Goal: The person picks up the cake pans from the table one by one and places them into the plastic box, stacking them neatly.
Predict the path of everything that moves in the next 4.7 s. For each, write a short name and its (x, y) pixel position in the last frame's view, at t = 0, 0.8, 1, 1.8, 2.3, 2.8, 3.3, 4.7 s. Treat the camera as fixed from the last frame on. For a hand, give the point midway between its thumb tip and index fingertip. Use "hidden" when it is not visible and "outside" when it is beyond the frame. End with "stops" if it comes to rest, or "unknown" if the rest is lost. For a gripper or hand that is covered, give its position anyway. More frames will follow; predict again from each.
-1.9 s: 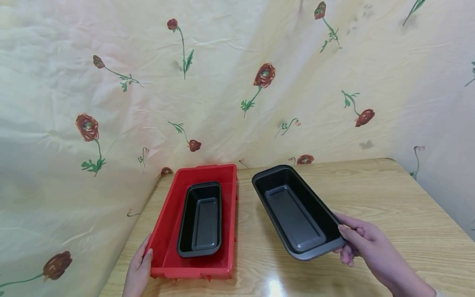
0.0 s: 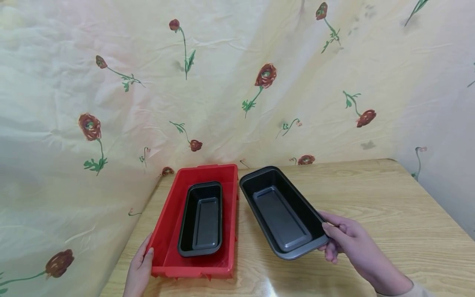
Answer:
black rectangular cake pan: (283, 213) (276, 210) (274, 210) (267, 210) (262, 211) (258, 212) (252, 214) (239, 216)
right hand: (325, 219) (316, 216) (316, 215) (306, 214) (300, 215) (296, 216) (289, 216) (276, 216)

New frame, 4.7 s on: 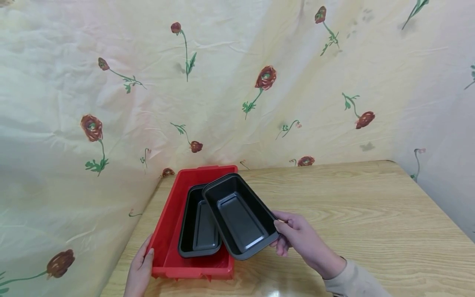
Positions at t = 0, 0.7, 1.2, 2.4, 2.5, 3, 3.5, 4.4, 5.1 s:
black rectangular cake pan: (240, 216) (234, 214) (230, 214) (222, 213) (221, 213) (217, 214) (213, 214) (207, 215) (204, 219)
right hand: (276, 217) (270, 216) (266, 216) (256, 215) (255, 215) (249, 215) (245, 216) (233, 219) (226, 222)

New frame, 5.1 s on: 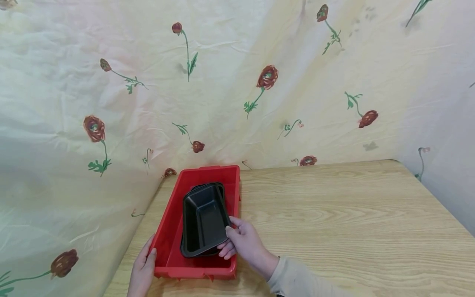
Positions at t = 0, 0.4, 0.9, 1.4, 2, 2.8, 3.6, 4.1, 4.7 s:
right hand: (228, 222) (226, 222) (227, 221) (223, 229) (227, 236) (227, 243) (229, 247) (232, 252) unknown

